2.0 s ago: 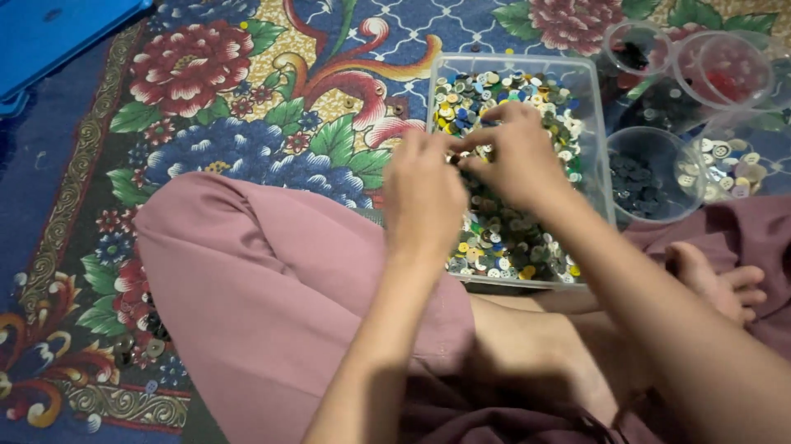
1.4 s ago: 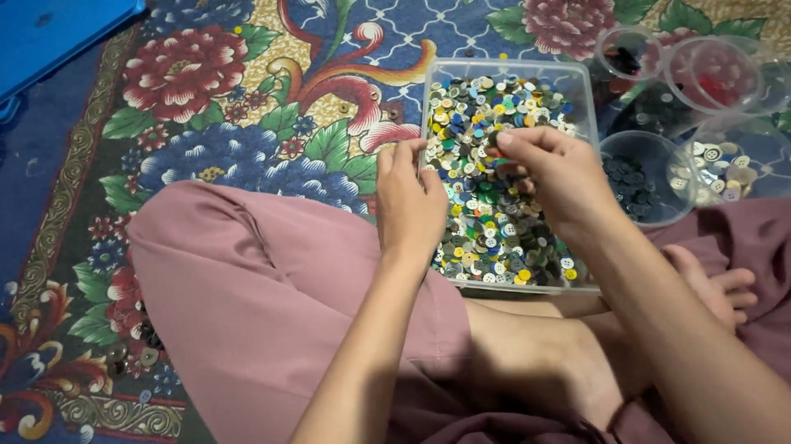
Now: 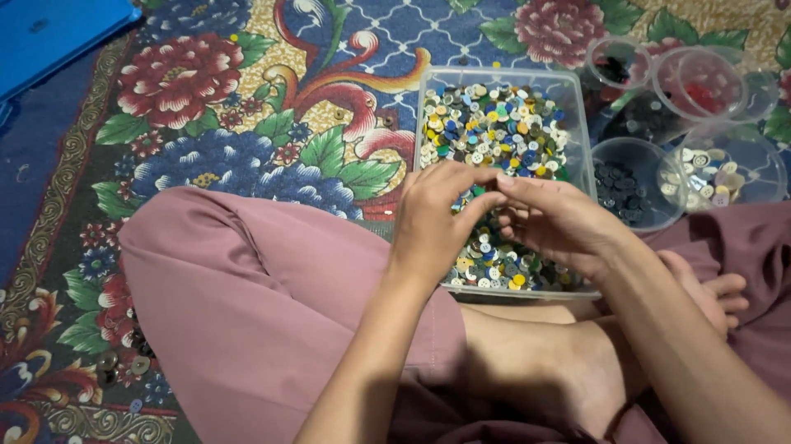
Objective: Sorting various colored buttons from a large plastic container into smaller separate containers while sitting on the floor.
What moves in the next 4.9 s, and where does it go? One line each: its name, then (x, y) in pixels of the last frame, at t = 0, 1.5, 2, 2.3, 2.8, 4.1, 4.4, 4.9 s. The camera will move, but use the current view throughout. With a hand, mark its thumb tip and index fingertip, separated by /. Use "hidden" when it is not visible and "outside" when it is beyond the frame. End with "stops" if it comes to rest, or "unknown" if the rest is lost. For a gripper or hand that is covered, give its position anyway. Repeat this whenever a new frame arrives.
olive-brown button with pale ring: (501, 176) (548, 149) (536, 149) (465, 163) (358, 183) stops
left hand: (501, 199)/(498, 174) (484, 184)/(486, 181) (486, 185)/(483, 184) (477, 211)/(469, 209) (415, 181)/(390, 145) (421, 183)/(425, 152) (422, 150)/(425, 148) (421, 152)/(429, 148)
right hand: (506, 180)/(492, 197) (570, 146)/(532, 153) (550, 153)/(533, 151) (432, 158)/(442, 133) (458, 127)/(445, 101) (469, 163)/(471, 150) (468, 157)/(473, 167) (475, 143)/(475, 140)

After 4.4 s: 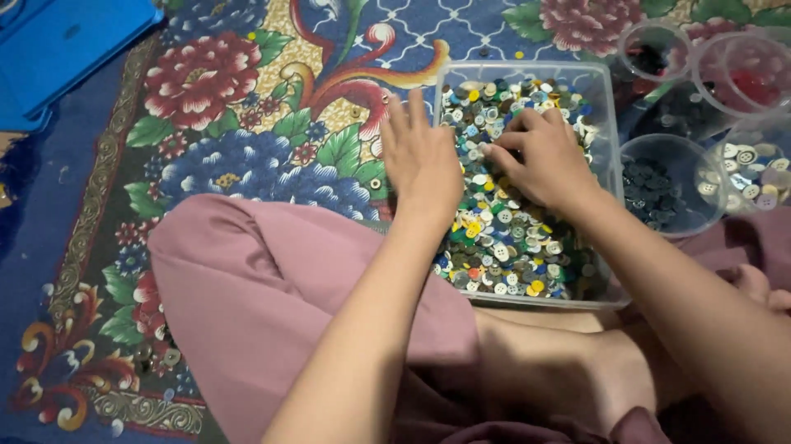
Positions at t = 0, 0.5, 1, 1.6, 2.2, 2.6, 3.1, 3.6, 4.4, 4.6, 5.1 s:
white button: hidden hidden (518, 129) (728, 141) hidden hidden hidden hidden hidden hidden hidden
left hand: (442, 144)/(446, 142) (442, 146)/(451, 141) (449, 145)/(457, 136) (468, 132)/(462, 124) (456, 131)/(450, 122) (468, 131)/(463, 134) (458, 137)/(456, 127) (454, 134)/(459, 132) (456, 134)/(459, 133) (455, 133)/(458, 133) (479, 135)/(476, 106)
right hand: (492, 151)/(497, 161) (499, 136)/(499, 132) (526, 129)/(530, 126) (739, 147)/(747, 138) (667, 91)/(663, 66) (489, 147)/(488, 140) (515, 112)/(510, 113) (708, 51)/(698, 38) (670, 127)/(682, 124) (554, 96)/(544, 71) (590, 55)/(586, 52)

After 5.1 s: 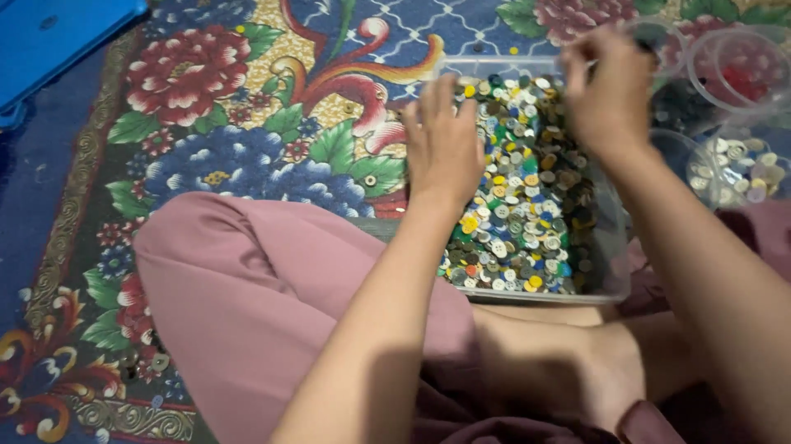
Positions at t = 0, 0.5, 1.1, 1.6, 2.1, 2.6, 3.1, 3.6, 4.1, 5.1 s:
small dark button: hidden (756, 60) (723, 66) hidden hidden hidden hidden hidden hidden hidden
small gray button: hidden hidden hidden (680, 45) (633, 93) hidden hidden hidden hidden hidden
left hand: (470, 138)/(467, 110) (492, 102)/(481, 100) (491, 92)/(498, 100) (668, 45)/(657, 53) (622, 95)/(615, 125) (558, 173)/(563, 168) (576, 134)/(580, 139) (585, 137)/(592, 147) (548, 129)/(556, 125) (476, 146)/(460, 143)
right hand: (575, 59)/(571, 57) (780, 50)/(774, 44) (747, 62)/(738, 55) (683, 76)/(687, 45) (648, 114)/(645, 89) (768, 64)/(780, 48) (627, 137)/(623, 112) (628, 154)/(616, 151) (635, 140)/(630, 129) (486, 208)/(470, 205)

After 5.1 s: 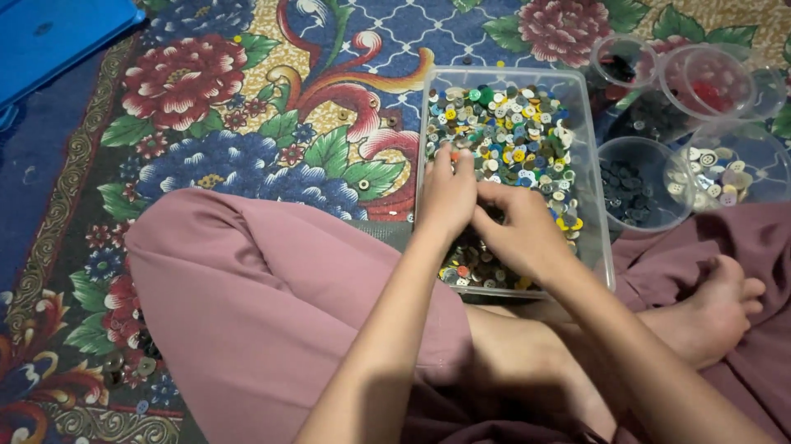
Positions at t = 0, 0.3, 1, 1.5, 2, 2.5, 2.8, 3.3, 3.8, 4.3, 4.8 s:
left hand: (467, 151)/(451, 148) (471, 179)/(455, 151) (472, 192)/(464, 165) (475, 192)/(468, 166) (474, 190)/(467, 164) (476, 187)/(486, 169) stops
right hand: (476, 210)/(461, 207) (525, 189)/(529, 166) (547, 175)/(550, 169) (539, 162)/(538, 165) (618, 109)/(613, 116) (572, 167)/(564, 150) (569, 203)/(566, 188) (550, 258)/(552, 249) (562, 280)/(565, 267) (587, 256)/(574, 226) (561, 260)/(561, 253)

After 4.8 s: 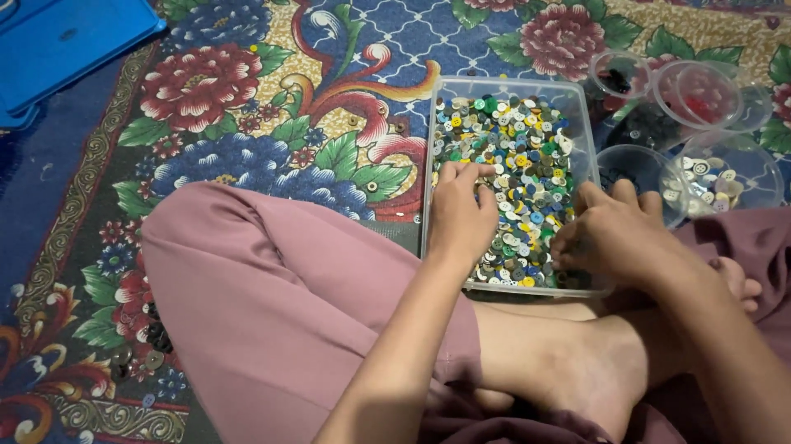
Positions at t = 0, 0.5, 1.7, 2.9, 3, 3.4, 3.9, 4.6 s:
left hand: (480, 192)/(492, 174) (480, 192)/(492, 175) (483, 166)/(477, 160) (482, 161)/(485, 165) (481, 160)/(484, 164) (484, 161)/(487, 165) (485, 163)/(488, 167) (479, 167)/(485, 169)
right hand: (561, 265)/(561, 258) (566, 229)/(562, 222) (470, 201)/(473, 176) (532, 184)/(530, 185) (535, 187)/(533, 186) (518, 182)/(521, 173) (544, 154)/(541, 159) (653, 150)/(674, 132)

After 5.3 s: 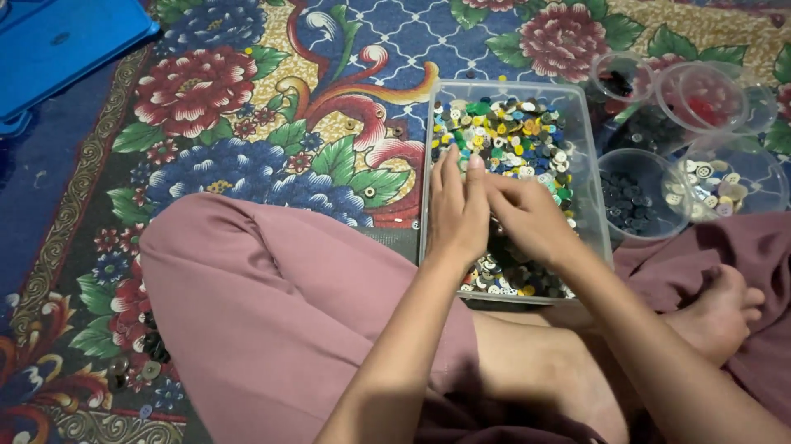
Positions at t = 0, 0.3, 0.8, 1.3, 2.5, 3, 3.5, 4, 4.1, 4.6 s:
cream button: hidden hidden hidden hidden hidden (491, 147) (511, 141) hidden hidden hidden
left hand: (472, 155)/(454, 146) (475, 155)/(461, 149) (490, 162)/(472, 157) (490, 171)/(472, 158) (473, 152)/(462, 150) (473, 152)/(464, 151) (472, 154)/(463, 150) (471, 162)/(460, 151) (472, 161)/(460, 151) (472, 154)/(462, 150)
right hand: (484, 185)/(465, 190) (546, 169)/(542, 162) (535, 161)/(538, 159) (632, 148)/(633, 134) (521, 169)/(515, 145) (499, 156)/(498, 135) (510, 139)/(511, 138) (656, 146)/(660, 153) (663, 152)/(692, 147) (502, 145)/(514, 128)

